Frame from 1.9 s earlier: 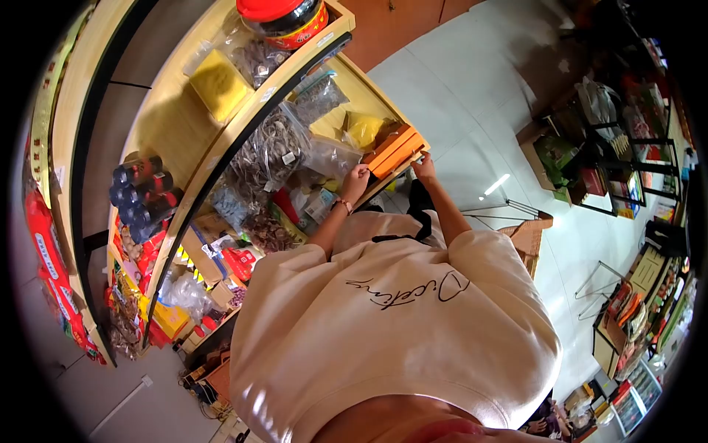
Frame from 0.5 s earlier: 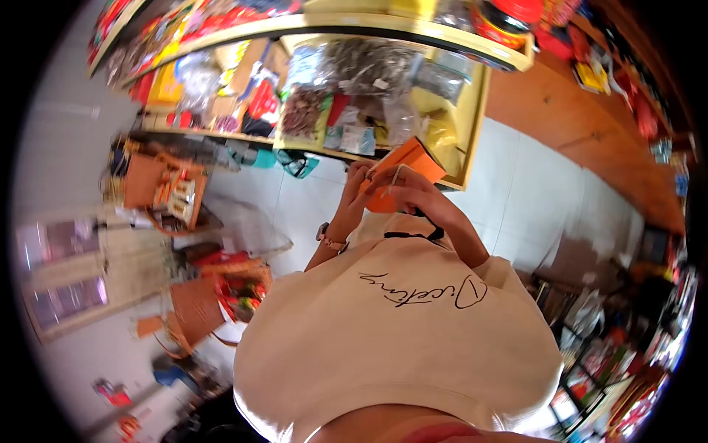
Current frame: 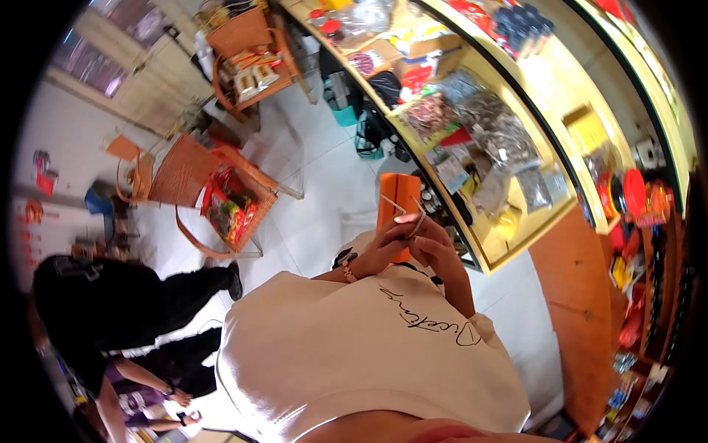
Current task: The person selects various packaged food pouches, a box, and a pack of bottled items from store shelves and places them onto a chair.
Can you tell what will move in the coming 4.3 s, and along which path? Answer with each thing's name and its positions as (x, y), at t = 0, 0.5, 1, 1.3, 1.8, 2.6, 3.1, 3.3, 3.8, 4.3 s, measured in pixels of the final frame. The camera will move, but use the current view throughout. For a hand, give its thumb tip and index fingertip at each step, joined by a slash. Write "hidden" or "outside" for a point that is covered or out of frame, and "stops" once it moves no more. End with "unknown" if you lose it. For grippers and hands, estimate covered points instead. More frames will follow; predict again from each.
orange gift box with rope handles: (398, 205) (324, 203) (277, 183) (261, 200) (268, 384) (404, 431) (439, 407) (445, 388) (447, 376) (430, 352)
brown wicker armchair: (340, 362) (340, 362) (340, 362) (340, 362) (340, 362) (323, 382) (310, 375) (311, 383) (314, 388) (317, 381)
left hand: (406, 245)/(419, 230) (324, 223)/(323, 212) (262, 173)/(265, 172) (231, 193)/(237, 191) outside/(242, 437) outside outside (460, 440)/(457, 431) (471, 414)/(464, 408) (450, 401)/(442, 390)
right hand: (417, 241)/(401, 219) (319, 210)/(305, 202) (255, 171)/(259, 177) (229, 182)/(237, 196) (241, 318)/(241, 326) (323, 374)/(296, 377) (292, 356)/(272, 365) (283, 375)/(268, 385) (260, 386)/(258, 380) (302, 361)/(304, 359)

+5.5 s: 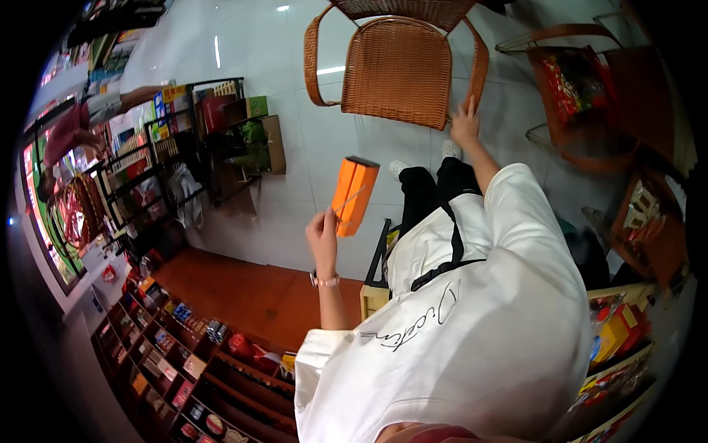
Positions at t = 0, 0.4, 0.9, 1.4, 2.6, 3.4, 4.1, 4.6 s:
orange gift box with rope handles: (354, 196) (382, 89) (346, 102) stops
brown wicker armchair: (398, 66) (412, 53) (412, 53) (389, 60) hidden hidden hidden hidden
left hand: (331, 209)/(337, 222) (377, 79)/(373, 92) (346, 54)/(330, 35) (313, 80)/(295, 59) outside outside outside (501, 343)/(502, 345)
right hand: (454, 123)/(455, 111) (482, 177)/(483, 173) (464, 157)/(466, 155) (431, 164)/(433, 160) (462, 280)/(462, 276) (440, 272)/(436, 267) (452, 255)/(448, 249) (477, 316)/(474, 310)

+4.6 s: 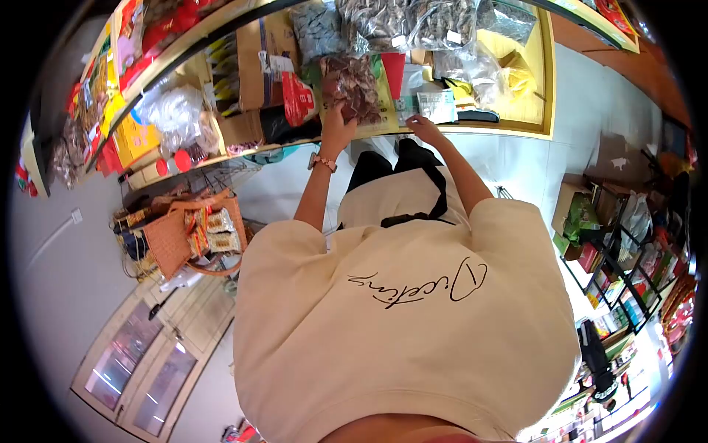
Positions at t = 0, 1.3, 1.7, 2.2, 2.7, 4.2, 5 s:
clear zip bag of dried mushrooms: (351, 86) (433, 279) (439, 327) (452, 321) (491, 300) (481, 269) (481, 269)
left hand: (354, 117)/(342, 102) (442, 289)/(417, 293) (419, 348)/(448, 333) (447, 339)/(453, 330) (495, 311)/(495, 303) (473, 292)/(469, 294) (388, 244)/(386, 240)
right hand: (406, 124)/(409, 124) (417, 292)/(449, 283) (428, 350)/(434, 338) (443, 347)/(447, 332) (490, 320)/(488, 311) (477, 303)/(478, 299) (455, 260)/(453, 260)

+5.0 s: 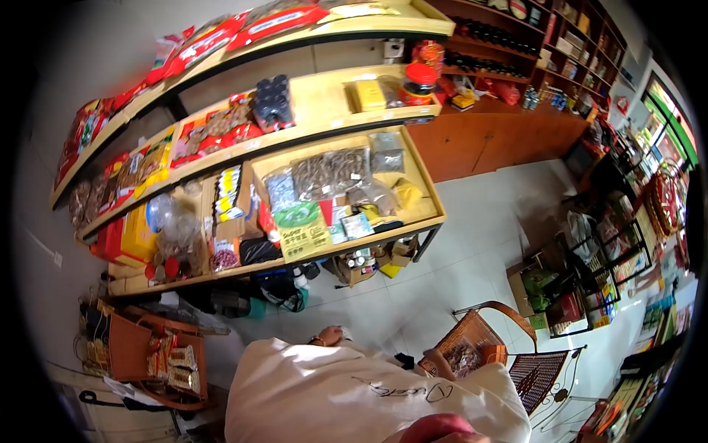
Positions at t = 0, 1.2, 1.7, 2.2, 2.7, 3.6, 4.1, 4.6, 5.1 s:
green and yellow food pouch: (301, 229) (301, 230) (305, 226) (315, 226) (313, 195) (341, 225) (399, 277) (454, 347) (469, 372)
left hand: (343, 331)/(342, 333) (284, 248)/(277, 250) (291, 233)/(292, 234) (290, 237)/(294, 238) (277, 194)/(283, 194) (301, 218)/(305, 215) (372, 266)/(376, 262) (450, 331)/(450, 333) (476, 360)/(474, 362)
right hand: (422, 350)/(421, 352) (354, 248)/(355, 248) (324, 225)/(333, 221) (326, 215)/(326, 215) (319, 185)/(321, 183) (343, 226)/(346, 225) (413, 302)/(416, 300) (463, 384)/(464, 378) (475, 410)/(478, 403)

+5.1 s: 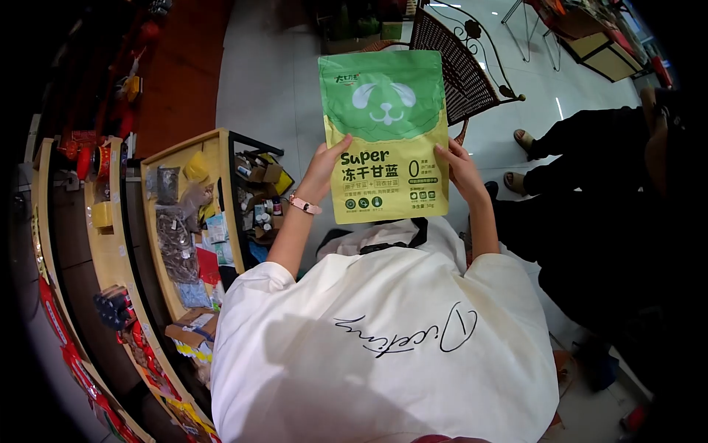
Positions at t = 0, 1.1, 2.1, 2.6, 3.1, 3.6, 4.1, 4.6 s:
brown wicker armchair: (459, 78) (459, 78) (459, 78) (459, 78) (459, 78) (459, 78) (459, 78) (396, 102)
green and yellow food pouch: (385, 137) (395, 90) (411, 107) (418, 112) (416, 114) (415, 121) stops
left hand: (349, 136)/(357, 137) (376, 96)/(376, 99) (396, 107)/(396, 107) (385, 115)/(385, 112) (378, 113)/(377, 107) (408, 94)/(419, 79) (408, 81)/(415, 70) (374, 54)/(369, 61)
right hand: (438, 146)/(432, 138) (427, 119)/(421, 121) (404, 155)/(407, 151) (406, 154)/(410, 150) (403, 152)/(406, 149) (401, 155)/(402, 157) (397, 164)/(392, 169) (461, 158)/(445, 151)

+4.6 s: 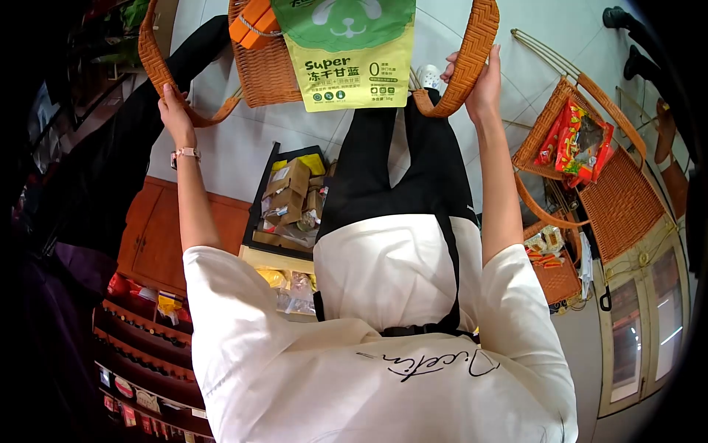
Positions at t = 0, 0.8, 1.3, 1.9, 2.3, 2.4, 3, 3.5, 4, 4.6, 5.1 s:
brown wicker armchair: (282, 61) (451, 60) (438, 47) (428, 42) (395, 17) (402, 19) (552, 74) stops
green and yellow food pouch: (350, 47) (350, 47) (350, 47) (485, 60) (560, 110) (578, 131) (596, 168) (586, 164) stops
left hand: (165, 88)/(178, 89) (238, 39)/(250, 31) (289, 15)/(304, 23) (297, 14)/(307, 26) (292, 19)/(279, 25) (313, 36)/(287, 36) (601, 174)/(609, 176) (577, 163)/(580, 151) (554, 163)/(555, 155) (539, 159)/(533, 147) (485, 163)/(480, 154)
right hand: (495, 48)/(455, 54) (562, 75)/(541, 85) (592, 114)/(591, 111) (525, 89)/(526, 87) (593, 143)/(593, 137) (604, 162)/(604, 156) (598, 190)/(597, 187) (587, 184)/(586, 182) (570, 216)/(572, 214) (439, 216)/(435, 212) (379, 224)/(378, 217)

